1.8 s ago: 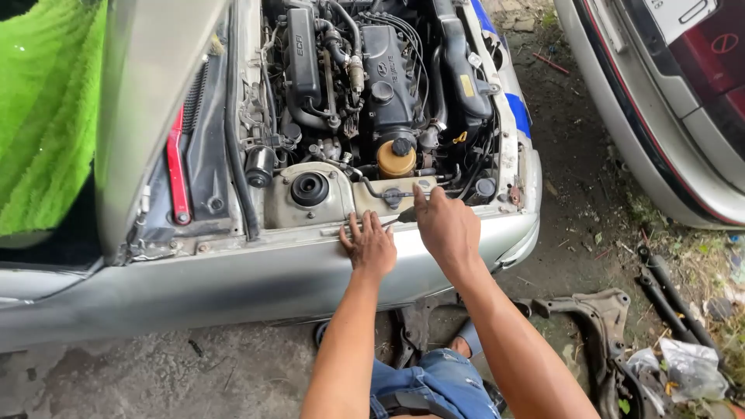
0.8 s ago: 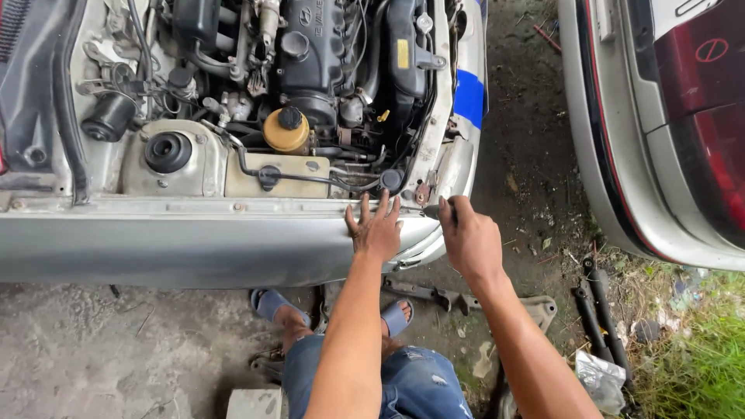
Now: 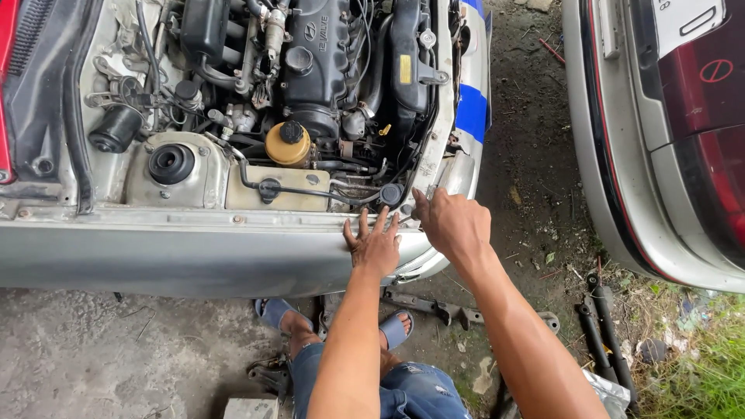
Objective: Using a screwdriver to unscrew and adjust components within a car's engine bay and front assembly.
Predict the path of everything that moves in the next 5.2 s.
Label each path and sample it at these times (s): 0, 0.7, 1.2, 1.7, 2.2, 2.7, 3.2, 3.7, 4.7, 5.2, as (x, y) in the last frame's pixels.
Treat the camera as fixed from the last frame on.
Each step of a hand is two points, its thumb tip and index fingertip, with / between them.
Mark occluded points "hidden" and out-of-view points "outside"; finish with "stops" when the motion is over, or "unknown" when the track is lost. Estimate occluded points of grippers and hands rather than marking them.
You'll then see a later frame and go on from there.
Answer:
screwdriver with dark green handle: (414, 214) (415, 217) (421, 221) (411, 221) (413, 221) (415, 220) (419, 224) (427, 229) (420, 219) (430, 225)
right hand: (420, 195)/(439, 213) (415, 202)/(434, 211) (428, 204)/(447, 221) (416, 207)/(427, 211) (401, 204)/(421, 209) (419, 202)/(439, 217) (420, 207)/(448, 226) (432, 219)/(451, 221) (428, 198)/(446, 212) (435, 210)/(456, 223)

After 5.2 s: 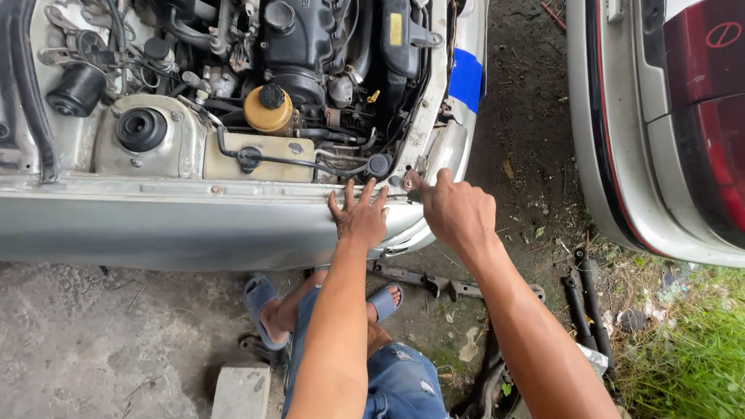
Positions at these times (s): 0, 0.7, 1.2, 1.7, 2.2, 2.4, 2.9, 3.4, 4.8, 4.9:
screwdriver with dark green handle: (413, 196) (411, 199) (405, 201) (416, 191) (433, 192) (432, 197) (480, 170) (490, 158) (496, 142) (494, 142)
left hand: (383, 211)/(384, 190) (382, 213)/(385, 192) (384, 215)/(385, 193) (384, 213)/(385, 192) (386, 211)/(386, 192) (388, 210)/(387, 190) (425, 191)/(416, 167) (428, 181)/(425, 167) (433, 183)/(423, 168) (434, 184)/(423, 169)
right hand: (418, 180)/(440, 194) (411, 183)/(433, 190) (408, 186)/(426, 194) (422, 172)/(446, 183) (421, 193)/(443, 183) (430, 196)/(442, 199) (487, 170)/(491, 171) (497, 160)/(496, 161) (493, 149)/(502, 140) (491, 149)/(499, 138)

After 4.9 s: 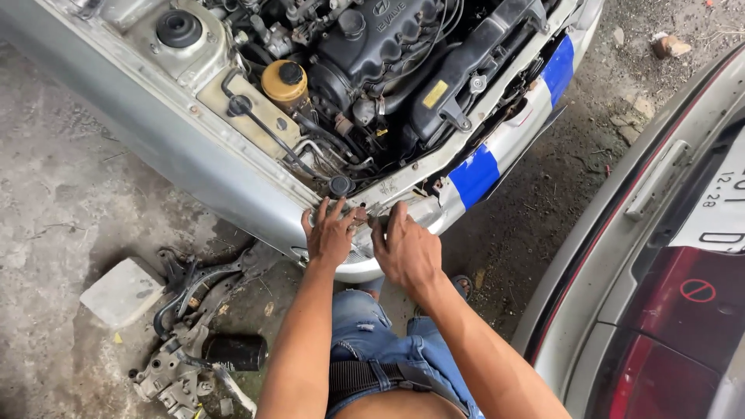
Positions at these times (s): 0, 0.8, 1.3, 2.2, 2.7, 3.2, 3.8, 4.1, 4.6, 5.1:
screwdriver with dark green handle: (381, 222) (374, 222) (373, 220) (373, 220) (373, 220) (376, 221) (395, 220) (468, 167) (476, 136) (479, 132)
left hand: (352, 230)/(353, 212) (355, 241)/(351, 210) (355, 245)/(352, 213) unknown
right hand: (371, 225)/(390, 223) (369, 220)/(391, 231) (367, 212)/(390, 221) (367, 216)/(395, 218) (365, 217)/(388, 222) (359, 219)/(387, 216) (400, 211)/(403, 227) (481, 153)/(475, 172) (480, 127)/(482, 137) (476, 136)/(483, 136)

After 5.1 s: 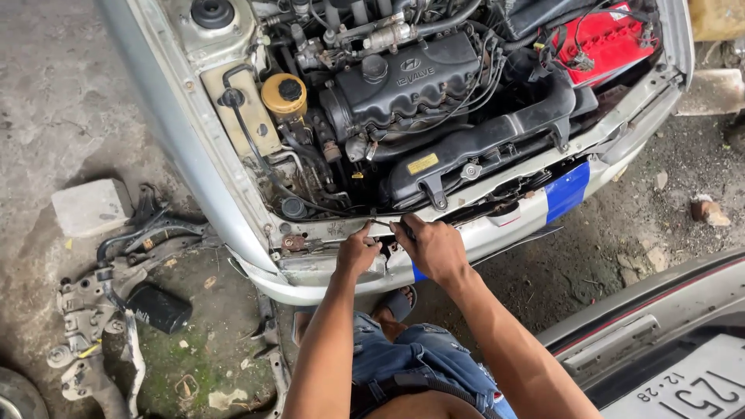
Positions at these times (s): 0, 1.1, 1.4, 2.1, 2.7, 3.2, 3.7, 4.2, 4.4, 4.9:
screwdriver with dark green handle: (403, 228) (375, 214) (368, 214) (375, 221) (386, 220) (394, 218) (392, 217) (387, 214) (386, 215) (393, 210)
left hand: (382, 246)/(371, 223) (375, 224)/(372, 232) (373, 234)/(369, 231) (382, 226)/(370, 232) (376, 228)/(376, 227) stops
right hand: (395, 231)/(408, 233) (371, 192)/(388, 181) (362, 206)/(379, 192) (365, 202)/(385, 194) (388, 201)/(401, 195) (394, 208)/(413, 198) (391, 206)/(408, 189) (386, 203)/(402, 188) (380, 201)/(405, 194) (388, 192)/(409, 187)

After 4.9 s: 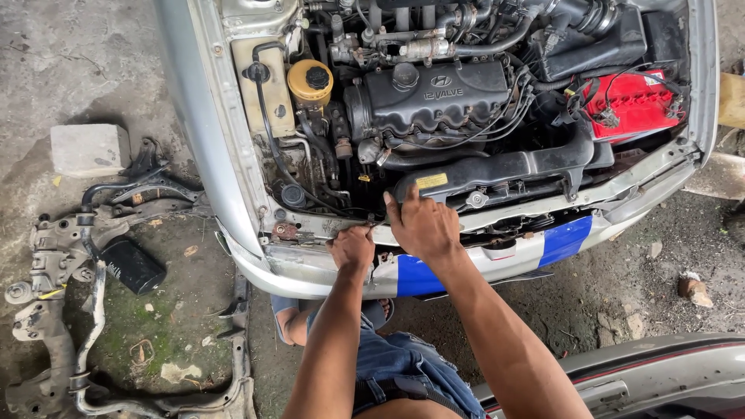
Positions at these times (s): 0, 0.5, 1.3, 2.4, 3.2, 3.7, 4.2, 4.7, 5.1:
screwdriver with dark green handle: (388, 218) (396, 218) (402, 237) (510, 226) (494, 230) hidden hidden hidden (498, 230)
left hand: (366, 231)/(370, 232) (368, 233)/(371, 227) (367, 236)/(367, 226) (462, 242)/(438, 225) (469, 233)/(454, 219) (454, 225)/(447, 232) (436, 230)/(435, 211) (453, 218)/(448, 219) (441, 228)/(432, 218)
right hand: (386, 199)/(409, 198) (395, 212)/(410, 207) (391, 242)/(405, 235) (505, 230)/(510, 225) (493, 218)/(510, 221) (484, 228)/(492, 212) (492, 223)/(503, 215) (496, 219)/(505, 206) (502, 227)/(508, 210)

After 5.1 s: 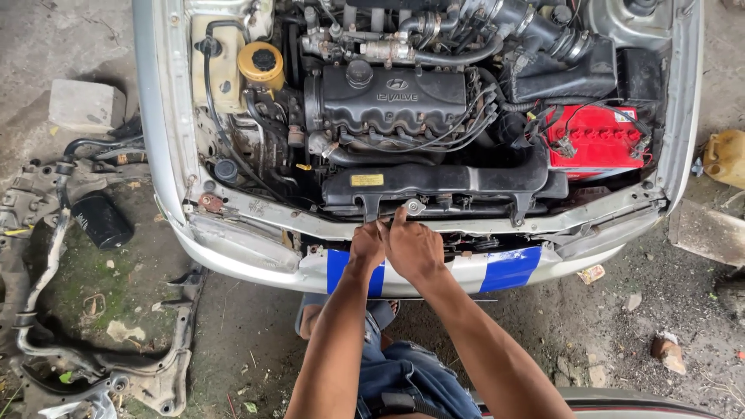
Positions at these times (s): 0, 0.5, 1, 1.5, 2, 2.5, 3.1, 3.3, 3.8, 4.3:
screwdriver with dark green handle: (382, 234) (384, 237) (387, 219) (461, 224) (542, 230) (639, 239) (640, 232) (639, 231) (622, 223) (615, 219)
left hand: (382, 235)/(376, 224) (390, 234)/(380, 234) (390, 227)/(383, 224) (382, 233)/(380, 225) (447, 239)/(442, 225) (576, 252)/(561, 227) (599, 248)/(587, 220) (598, 246)/(586, 220) (583, 241)/(570, 219) (587, 238)/(572, 223)
right hand: (383, 232)/(400, 217) (384, 224)/(406, 214) (384, 213)/(403, 215) (385, 210)/(399, 214) (554, 225)/(549, 242) (631, 236)/(630, 242) (629, 233)/(634, 240) (630, 231)/(634, 240) (627, 214)/(628, 218) (620, 211)/(627, 211)

